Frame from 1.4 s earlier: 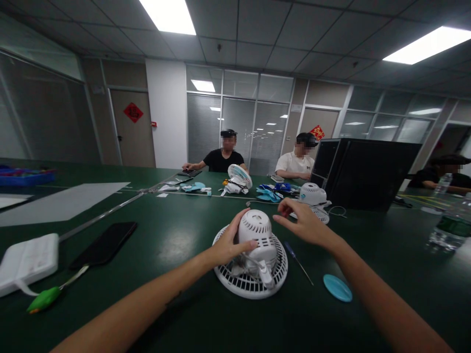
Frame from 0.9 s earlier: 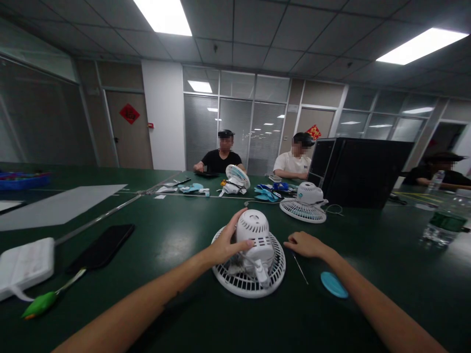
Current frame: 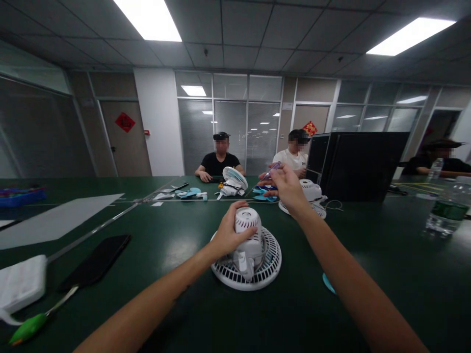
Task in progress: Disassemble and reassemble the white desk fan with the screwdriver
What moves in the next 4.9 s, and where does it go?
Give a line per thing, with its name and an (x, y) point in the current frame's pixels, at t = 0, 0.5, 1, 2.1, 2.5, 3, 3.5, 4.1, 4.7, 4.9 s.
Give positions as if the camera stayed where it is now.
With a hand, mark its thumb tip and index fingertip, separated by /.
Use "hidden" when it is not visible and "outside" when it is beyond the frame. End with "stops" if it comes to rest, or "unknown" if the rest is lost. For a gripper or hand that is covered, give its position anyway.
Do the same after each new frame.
blue-handled screwdriver: (265, 180) (258, 194) (252, 199) (251, 198) (250, 199) (249, 197) (253, 199) (251, 201) (249, 201) (247, 200)
left hand: (255, 228)/(247, 205) (256, 230)/(250, 214) (256, 231)/(250, 213) (256, 231)/(249, 217) (256, 231)/(250, 218) (256, 231)/(250, 219) (253, 214)/(256, 217) (250, 219)/(252, 217) (251, 215)/(246, 225) (251, 215)/(247, 225)
right hand: (267, 167)/(270, 168) (257, 178)/(257, 177) (250, 184)/(251, 182) (248, 186)/(249, 183) (245, 188)/(248, 184) (242, 190)/(241, 175) (250, 184)/(247, 181) (247, 183)/(245, 180) (247, 181)/(244, 180) (248, 180)/(238, 175)

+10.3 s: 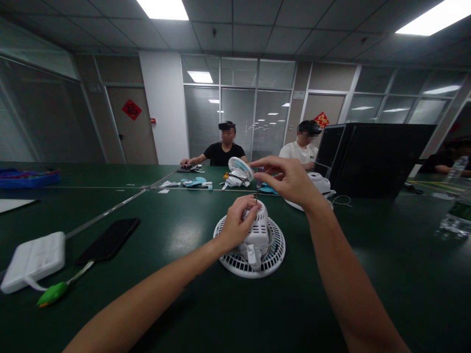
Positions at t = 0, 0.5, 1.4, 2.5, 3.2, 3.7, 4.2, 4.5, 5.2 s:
blue-handled screwdriver: (258, 188) (259, 189) (259, 189) (260, 191) (262, 190) (290, 176) (300, 262) stops
round light-blue fan cap: hidden hidden hidden hidden hidden (337, 277) (337, 277) (337, 277) (283, 209)
left hand: (256, 207)/(259, 212) (255, 207)/(259, 213) (256, 208)/(257, 213) (257, 209)/(256, 214) (258, 210)/(253, 215) (258, 211)/(256, 217) (257, 210)/(254, 217) (257, 210)/(255, 218) (261, 215)/(247, 196)
right hand: (255, 176)/(248, 168) (258, 176)/(253, 170) (258, 174)/(248, 168) (259, 178)/(253, 174) (260, 180)/(250, 170) (288, 157)/(285, 149) (289, 241)/(288, 235) (316, 269)/(313, 250) (281, 220)/(273, 204)

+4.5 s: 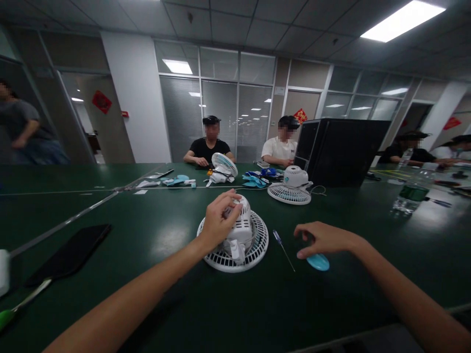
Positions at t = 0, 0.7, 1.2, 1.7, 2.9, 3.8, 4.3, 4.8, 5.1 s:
round light-blue fan cap: (317, 261) (265, 202) (236, 199) stops
left hand: (241, 205)/(238, 212) (245, 209)/(231, 191) stops
right hand: (297, 255)/(294, 238) (264, 212)/(257, 198) (239, 208)/(227, 198) (234, 205)/(226, 203) (233, 202)/(227, 198) (236, 205)/(226, 195) (238, 209)/(228, 194) (236, 208)/(229, 196) (232, 206)/(232, 197)

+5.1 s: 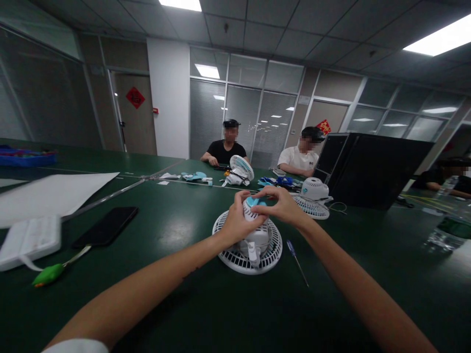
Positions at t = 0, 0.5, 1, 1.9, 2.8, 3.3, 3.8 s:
left hand: (265, 216)/(251, 194) (264, 212)/(255, 198) (258, 202)/(256, 202) (262, 206)/(264, 200) (261, 208)/(264, 193) (263, 215)/(260, 191) (263, 211)/(254, 192)
right hand: (251, 209)/(251, 200) (261, 205)/(257, 189) (248, 229)/(258, 198) (249, 229)/(258, 199) (247, 230)/(258, 199) (251, 229)/(257, 198) (255, 225)/(257, 197)

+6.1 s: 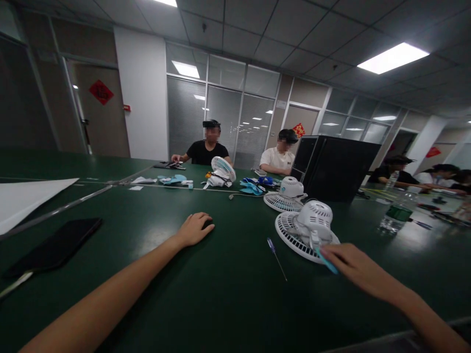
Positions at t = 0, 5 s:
white desk fan: (308, 231) (217, 232)
round light-blue fan cap: (327, 262) (309, 280)
left hand: (213, 225)/(213, 221) (192, 197)/(191, 195)
right hand: (316, 259)/(322, 273) (221, 196)/(222, 193)

